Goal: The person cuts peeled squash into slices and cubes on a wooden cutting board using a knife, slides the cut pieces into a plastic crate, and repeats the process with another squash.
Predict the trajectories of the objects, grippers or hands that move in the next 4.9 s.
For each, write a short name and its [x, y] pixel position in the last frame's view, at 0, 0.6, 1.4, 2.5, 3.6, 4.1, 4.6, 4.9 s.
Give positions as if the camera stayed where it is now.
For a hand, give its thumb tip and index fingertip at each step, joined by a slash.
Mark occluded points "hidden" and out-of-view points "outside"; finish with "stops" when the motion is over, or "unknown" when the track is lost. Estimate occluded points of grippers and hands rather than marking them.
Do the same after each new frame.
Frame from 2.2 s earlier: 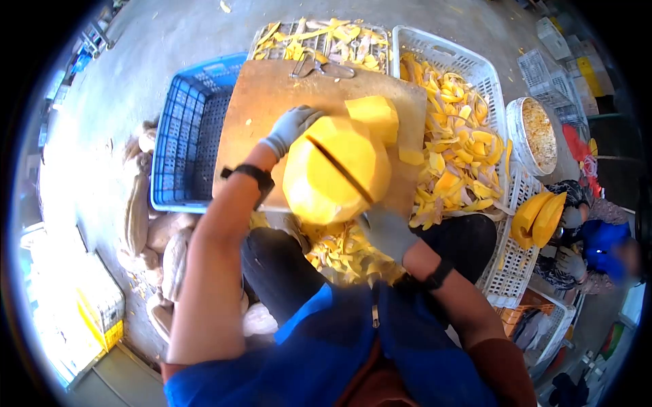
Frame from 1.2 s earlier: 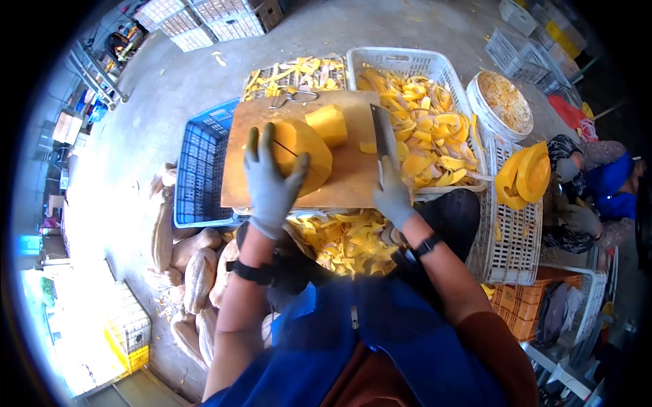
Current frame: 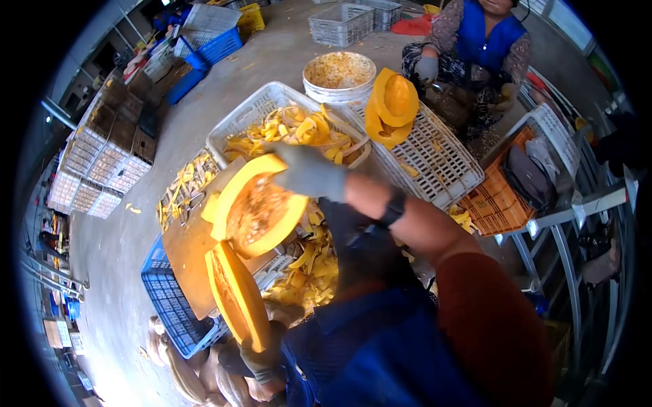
steel cleaver knife: hidden [262, 207] [262, 207] [262, 207] [234, 232] [230, 236] [230, 242] [229, 245]
large peeled squash, split to a seeded half: [236, 295] [421, 161] [423, 153] stops
seeded squash half: [260, 207] [483, 170] [352, 108] stops
solid peeled squash chunk: [212, 209] [212, 209] [212, 209] [216, 212] [228, 243] stops
hollowed peeled squash half: [395, 99] [395, 99] [399, 101] [275, 167] stops
hollowed peeled squash half: [383, 127] [383, 127] [392, 135] [324, 158] stops
left hand: [269, 329]/[265, 323] [391, 181]/[388, 167] [386, 111]/[368, 97] [218, 208]/[202, 207] [218, 244]/[213, 243] [218, 245]/[213, 245] [206, 257]/[207, 254] [213, 250]/[211, 250]
right hand: [277, 180]/[271, 161] [485, 206]/[484, 201] [406, 100]/[409, 99] [261, 217]/[259, 202] [255, 244]/[255, 233] [246, 249]/[249, 241] [250, 255]/[253, 245] [246, 257]/[250, 249]

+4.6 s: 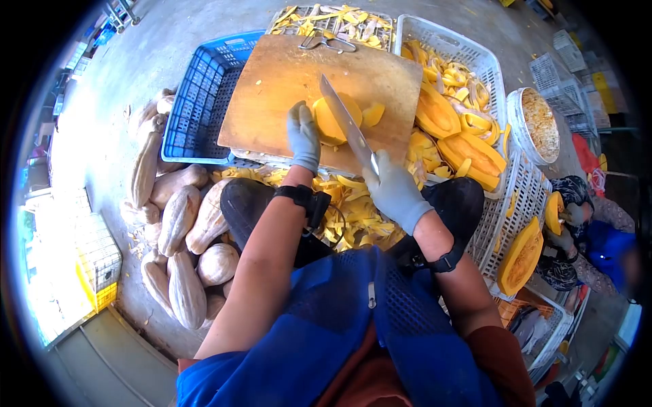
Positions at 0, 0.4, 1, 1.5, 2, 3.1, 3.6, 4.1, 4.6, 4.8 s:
steel cleaver knife: [348, 124] [333, 118] [339, 115] [306, 96] [293, 99] [300, 98] [292, 101] [303, 101] [336, 70] [352, 60]
solid peeled squash chunk: [334, 119] [336, 115] [345, 110] [310, 123] [293, 128] [284, 118] [278, 123] [267, 126] [320, 101] [320, 101]
left hand: [305, 106]/[304, 102] [319, 107]/[313, 103] [327, 112]/[309, 94] [293, 130]/[279, 120] [286, 131]/[277, 121] [288, 140]/[270, 107] [288, 143]/[269, 117] [273, 139]/[259, 122] [287, 113]/[278, 93] [310, 79]/[306, 57]
right hand: [366, 169]/[377, 162] [348, 155]/[357, 151] [350, 154]/[359, 150] [318, 144]/[330, 138] [303, 151]/[316, 145] [311, 138]/[320, 132] [303, 144]/[315, 141] [315, 142]/[325, 139] [346, 118]/[350, 120] [354, 108]/[356, 109]

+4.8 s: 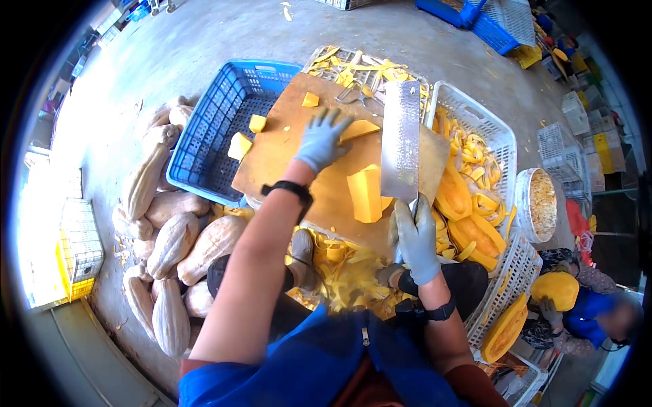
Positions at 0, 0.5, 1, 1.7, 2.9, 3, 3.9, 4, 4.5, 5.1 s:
steel cleaver knife: [401, 144] [357, 152] [346, 155] [309, 150] [409, 184] [403, 185] [360, 155] [337, 188] [325, 194] [342, 186]
solid peeled squash chunk: [367, 193] [367, 193] [367, 193] [367, 193] [375, 194] [363, 195] [329, 195] [325, 194] [325, 194] [339, 194]
left hand: [345, 143]/[346, 118] [323, 161]/[329, 145] [321, 169]/[328, 150] [297, 177]/[292, 165] [372, 210]/[367, 169] [356, 205]/[349, 167] [317, 187]/[311, 167] [316, 187]/[310, 168] [314, 189]/[308, 172] [331, 207]/[316, 185]
right hand: [398, 204]/[398, 204] [362, 206]/[366, 200] [357, 211]/[362, 202] [320, 196]/[330, 193] [405, 237]/[408, 234] [398, 240]/[402, 237] [349, 231]/[360, 218] [340, 231]/[351, 221] [332, 233]/[341, 227] [342, 232]/[350, 225]

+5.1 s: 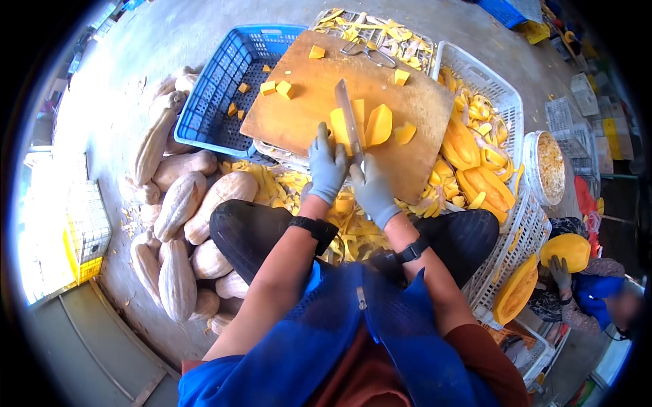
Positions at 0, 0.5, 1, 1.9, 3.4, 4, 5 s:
steel cleaver knife: [349, 122] [375, 98] [398, 102] [356, 121] [402, 90] [413, 60] [405, 135]
solid peeled squash chunk: [346, 125] [347, 122] [358, 118] [334, 129] [381, 123] stops
left hand: [339, 145]/[324, 124] [349, 144]/[322, 118] [359, 149]/[366, 126] [337, 151]/[310, 111] [289, 99]/[292, 80] [363, 76]/[364, 60] [360, 116]/[357, 98]
right hand: [350, 167]/[358, 161] [375, 148]/[381, 144] [395, 151]/[400, 147] [372, 156]/[377, 148] [402, 131]/[406, 130] [422, 99]/[422, 97] [402, 176]/[410, 167]

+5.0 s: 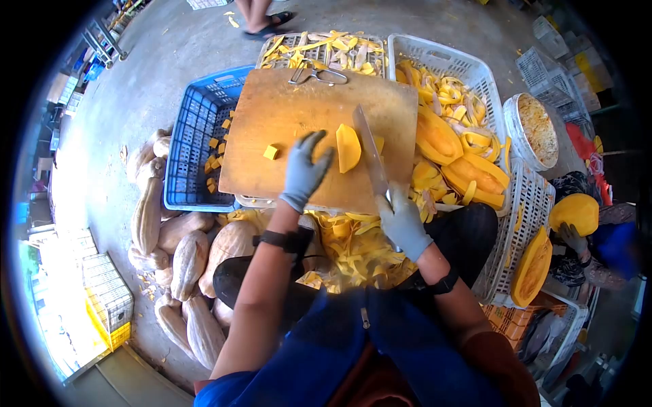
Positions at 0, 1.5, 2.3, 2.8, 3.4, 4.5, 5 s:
steel cleaver knife: [371, 155] [326, 154] [351, 138] [329, 140] [318, 131] [374, 153] [501, 128]
solid peeled squash chunk: [347, 148] [318, 159] [331, 149] [317, 153] [320, 150] [254, 128] hidden
left hand: [322, 149]/[314, 131] [317, 168]/[307, 148] [331, 167]/[315, 130] [319, 174]/[295, 147] [322, 172]/[295, 142] [284, 147]/[277, 134] [383, 155]/[387, 130]
right hand: [379, 198]/[385, 186] [337, 191]/[345, 186] [368, 172]/[375, 165] [347, 170]/[355, 166] [341, 164]/[350, 159] [392, 194]/[394, 185] [486, 156]/[485, 154]

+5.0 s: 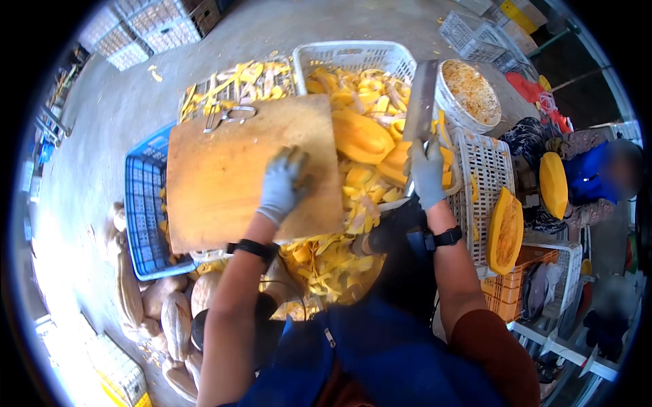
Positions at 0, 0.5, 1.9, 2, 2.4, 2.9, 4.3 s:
steel cleaver knife: [421, 107] [421, 115] [382, 116] [361, 121] [283, 156] [260, 153] [282, 182]
hollowed peeled squash half: [362, 136] [359, 137] [248, 196] [253, 195] [257, 189] stops
left hand: [306, 177]/[302, 152] [369, 168]/[367, 156] [266, 223]/[272, 213] [279, 227]/[283, 221] [246, 177]/[226, 169] [251, 179]/[228, 170] [252, 174]/[226, 168]
right hand: [412, 142]/[411, 140] [413, 159]/[419, 139] [382, 152]/[388, 133] [370, 162]/[372, 141] [305, 196]/[305, 174] [282, 177]/[285, 169] [306, 204]/[312, 198]

